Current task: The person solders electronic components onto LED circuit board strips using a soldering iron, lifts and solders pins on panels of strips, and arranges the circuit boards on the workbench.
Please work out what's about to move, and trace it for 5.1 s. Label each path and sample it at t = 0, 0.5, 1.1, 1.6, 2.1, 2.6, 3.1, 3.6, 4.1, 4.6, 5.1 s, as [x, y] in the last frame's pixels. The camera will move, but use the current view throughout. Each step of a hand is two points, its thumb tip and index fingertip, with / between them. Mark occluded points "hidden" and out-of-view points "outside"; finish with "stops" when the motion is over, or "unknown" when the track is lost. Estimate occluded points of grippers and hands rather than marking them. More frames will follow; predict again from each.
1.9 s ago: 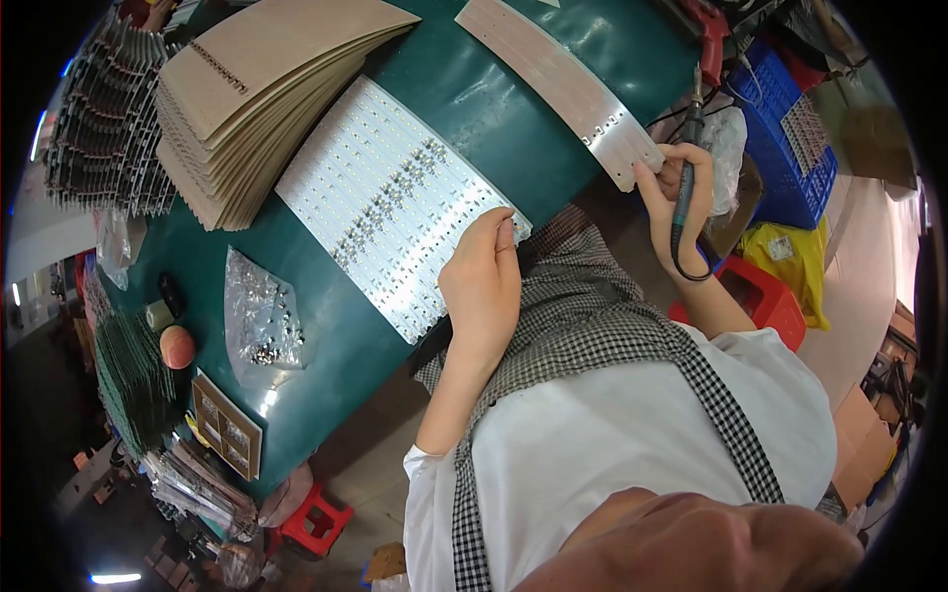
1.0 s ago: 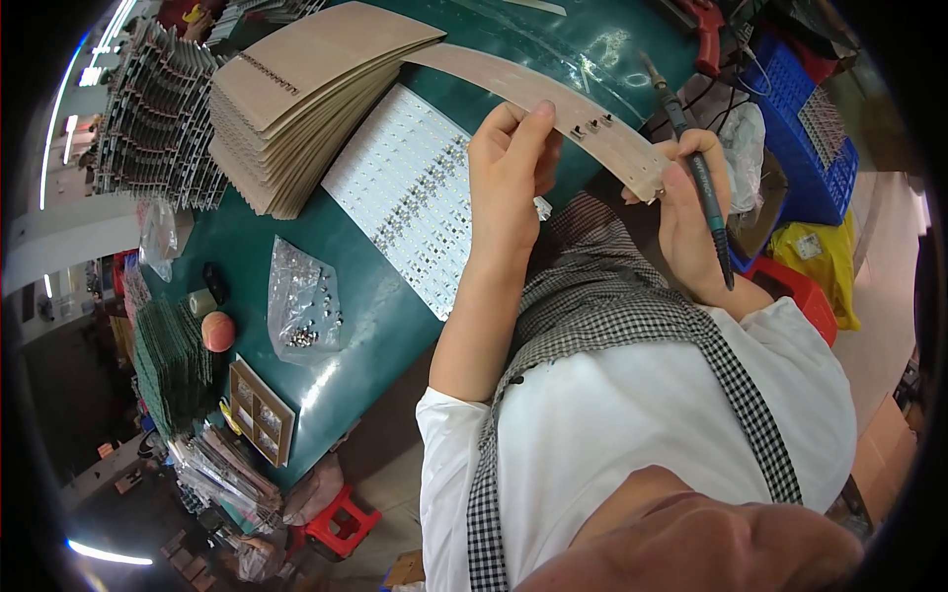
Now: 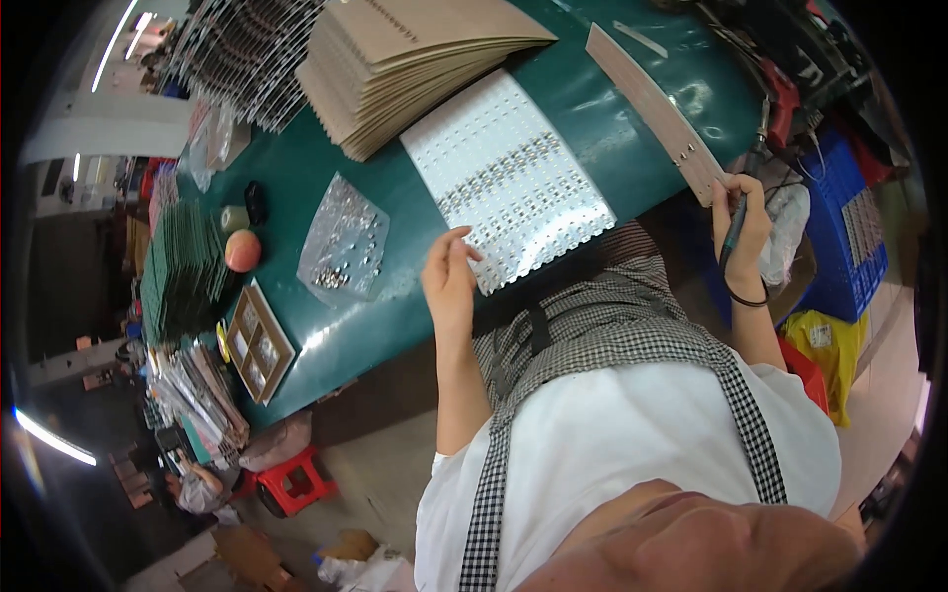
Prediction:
soldering iron: [738, 212] [679, 221] [577, 267] [666, 223] [457, 199] [658, 107] [615, 172] [788, 160] [792, 177] [793, 165] [794, 156]
narrow LED circuit strip: [659, 111] [561, 157] [475, 229] [403, 288] [300, 430] [266, 336] [379, 290] hidden hidden hidden hidden
white LED circuit panel: [504, 178] [494, 183] [496, 228] [435, 266] [273, 408] [271, 293] [422, 255] [579, 121] [606, 110] [605, 110] [618, 97]
left hand: [459, 241]/[469, 229] [493, 262]/[479, 240] [506, 265]/[520, 257] [474, 325]/[464, 299] [319, 420]/[302, 407] [296, 335]/[288, 317] [390, 326]/[405, 279] [375, 286]/[342, 259] [373, 293]/[367, 290] [352, 245]/[347, 234] [351, 282]/[351, 282]
right hand: [718, 183]/[730, 181] [650, 227]/[656, 232] [573, 296]/[563, 304] [638, 247]/[643, 236] [478, 235]/[472, 231] [610, 153]/[630, 138] [573, 253]/[577, 240] [730, 199]/[732, 176] [749, 194]/[747, 171] [744, 186]/[743, 163] [746, 178]/[746, 153]

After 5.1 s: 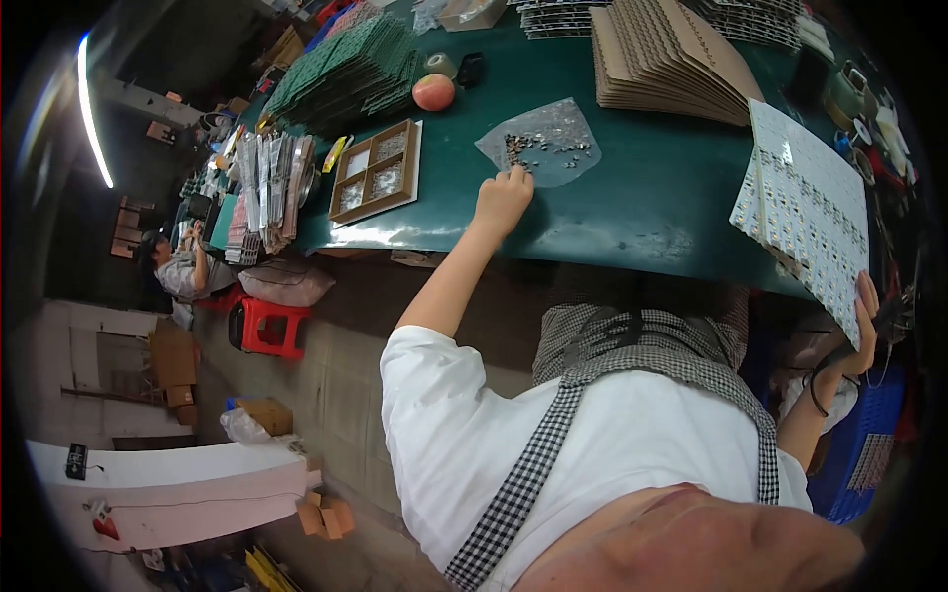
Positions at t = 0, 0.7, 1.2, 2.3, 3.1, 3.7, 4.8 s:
soldering iron: [883, 315] [884, 324] hidden [867, 267] [734, 127] [743, 90] [842, 129]
narrow LED circuit strip: hidden hidden hidden hidden [461, 162] [475, 145] [486, 145]
white LED circuit panel: [804, 210] [814, 212] [824, 207] [759, 153] [515, 145] [524, 138] [536, 163]
clear plastic bag of components: [541, 144] [495, 113] [440, 122] [360, 130] stops
large tan circuit panel with pins: [708, 52] [708, 52] [708, 52] [708, 52] [708, 52] [699, 45] [740, 46]
left hand: [516, 185]/[516, 185] [444, 105]/[439, 100] [402, 100]/[390, 119] [404, 99]/[414, 94] [459, 184]/[468, 167] [460, 163]/[469, 156] [435, 140]/[452, 142]
right hand: [850, 312]/[859, 295] [853, 313]/[864, 301] [857, 307]/[867, 295] [819, 272]/[832, 244] [710, 144]/[714, 140] [736, 108]/[734, 92] [822, 118]/[825, 104]

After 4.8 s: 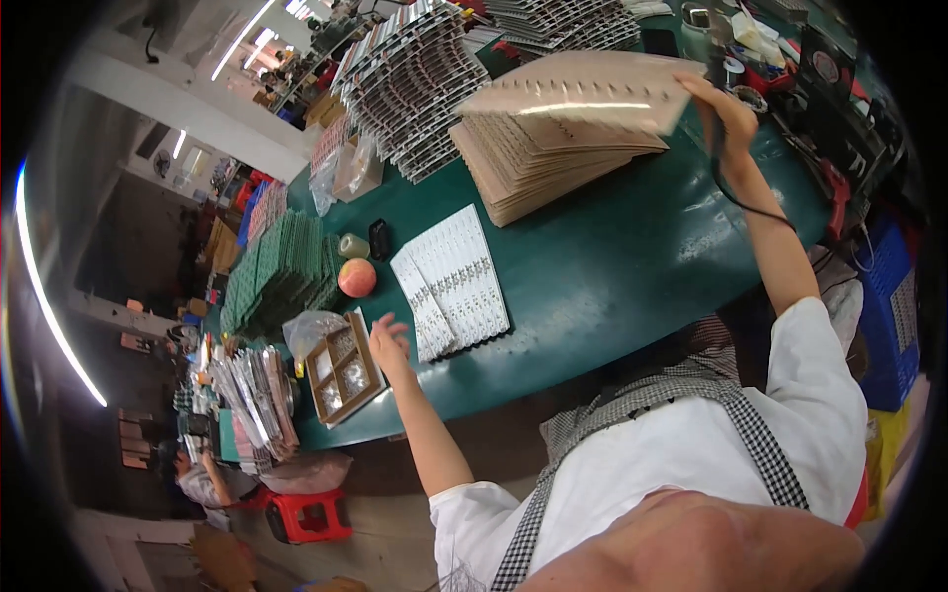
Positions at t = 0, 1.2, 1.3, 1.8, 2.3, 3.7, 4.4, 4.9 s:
soldering iron: [715, 92] [721, 130] [718, 131] [726, 150] [821, 194] [702, 247] [717, 242] [722, 239]
large tan circuit panel with pins: [585, 89] [578, 226] [577, 244] [598, 268] [578, 247] [559, 257] [567, 262] [559, 252]
left hand: [376, 321]/[391, 314] [423, 283]/[395, 319] [438, 311]/[421, 314] [457, 292]/[488, 266] [450, 284]/[481, 253] [458, 292]/[486, 253] stops
right hand: [693, 96]/[688, 81] [699, 176]/[693, 155] [699, 181]/[694, 164] [707, 220]/[707, 202] [841, 232]/[847, 205] [717, 370]/[696, 289] [725, 348]/[702, 278] [721, 342]/[703, 275]

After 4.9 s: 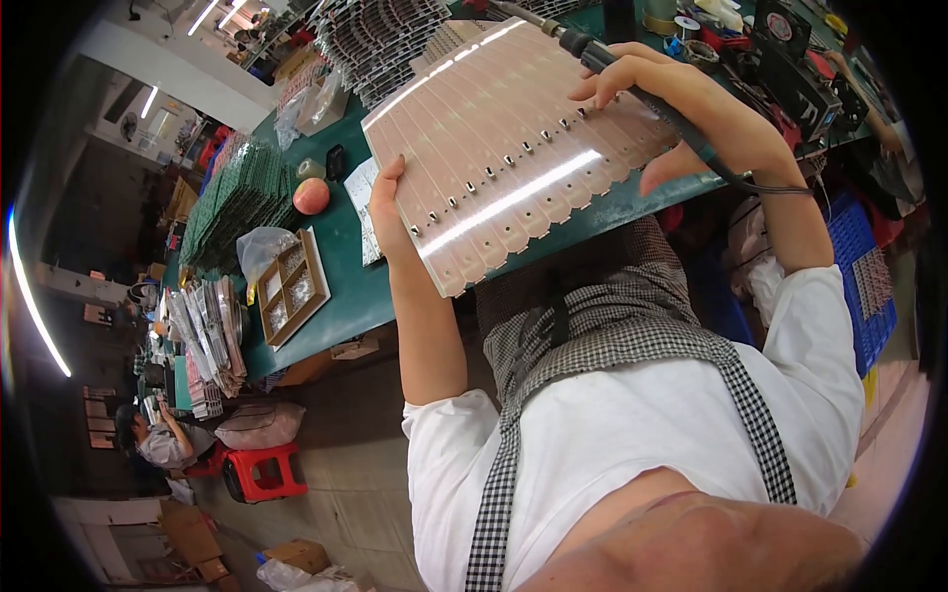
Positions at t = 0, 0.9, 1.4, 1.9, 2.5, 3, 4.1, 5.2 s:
soldering iron: [619, 71] [615, 58] [713, 49] [701, 46] [665, 15] [524, 63] [495, 69] [506, 67]
large tan circuit panel with pins: [496, 141] [499, 138] [494, 122] [487, 105] [515, 105] [520, 125] [515, 127] [509, 133]
left hand: [396, 163]/[425, 135] [383, 164]/[415, 137] [367, 142]/[381, 137] [345, 144]/[367, 119] [380, 119]/[418, 97] [406, 111]/[443, 88] [411, 105]/[445, 81] [408, 111]/[451, 75]
right hand: [643, 177]/[605, 97] [653, 189]/[617, 91] [673, 128]/[662, 46] [672, 94]/[654, 38] [633, 54]/[612, 21] [523, 107]/[488, 72] [494, 112]/[457, 85] [521, 108]/[482, 81]

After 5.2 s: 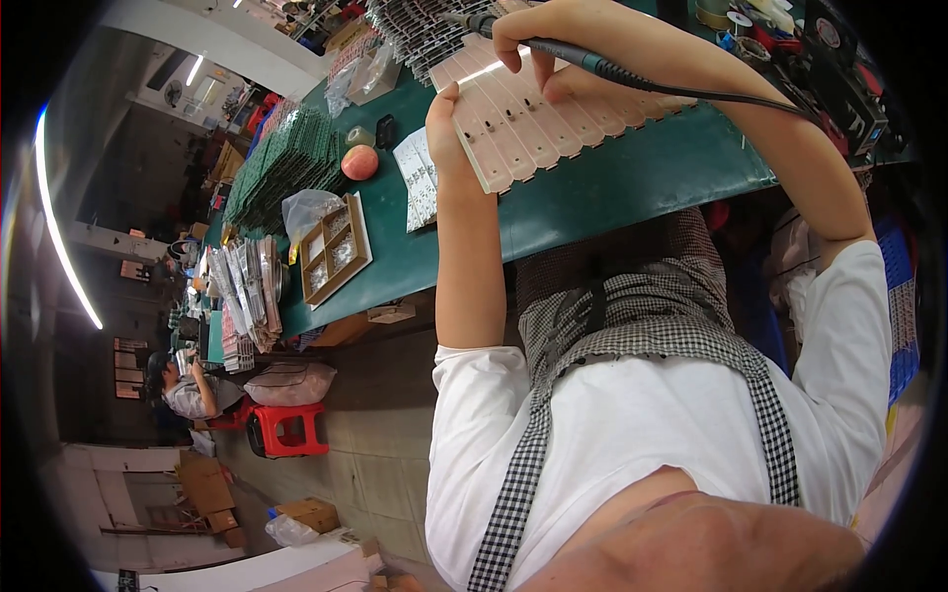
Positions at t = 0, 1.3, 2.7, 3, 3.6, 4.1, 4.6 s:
soldering iron: [551, 46] [563, 40] [661, 14] [622, 20] [562, 28] [550, 37] [621, 15]
large tan circuit panel with pins: [555, 111] [557, 95] [560, 55] [563, 67] [558, 76] [563, 87] [565, 66]
left hand: [457, 83]/[499, 51] [461, 77]/[489, 64] [468, 52]/[476, 47] [470, 53]/[486, 48] [461, 68]/[482, 56] [472, 63]/[498, 36] [486, 56]/[505, 46]
right hand: [566, 86]/[529, 58] [560, 73]/[522, 50] [553, 16]/outside [544, 30]/[523, 9] [534, 63]/[506, 41] [542, 72]/[502, 51] [546, 38]/[524, 13]

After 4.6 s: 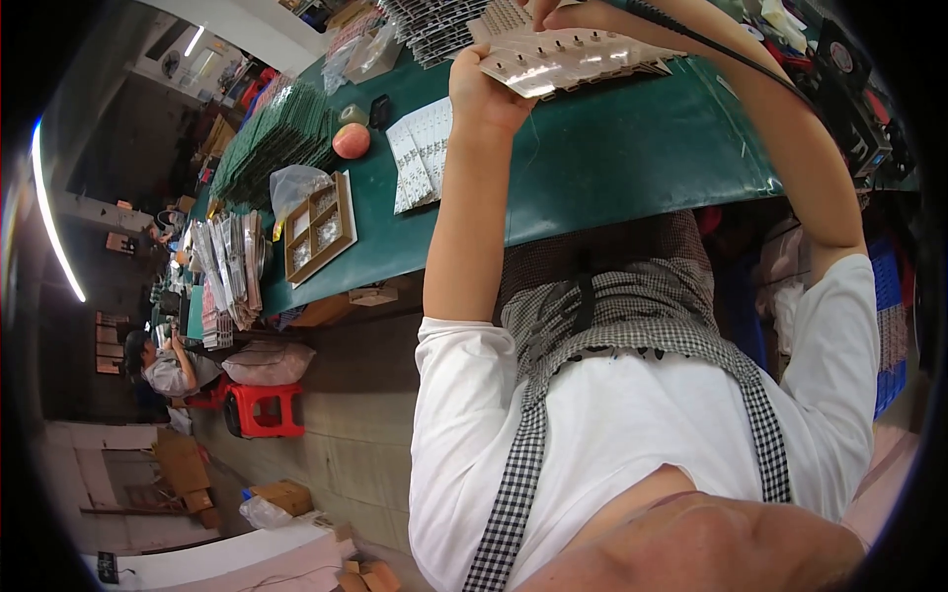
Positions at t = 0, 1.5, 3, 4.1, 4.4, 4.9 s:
soldering iron: [637, 9] [595, 6] [594, 38] [619, 19] [720, 3] [729, 17]
large tan circuit panel with pins: [570, 56] [487, 33] [492, 45] [474, 49] [499, 54] [576, 148]
left hand: [490, 40]/[511, 32] [484, 48]/[493, 59] [527, 50]/[523, 52] [514, 46]/[495, 42] [585, 77]/[531, 45] [472, 78]/[458, 55]
right hand: [557, 23]/outside [599, 72]/[588, 36] [592, 65]/[580, 47] [618, 49]/[601, 31] [685, 2]/outside [708, 44]/[707, 33]

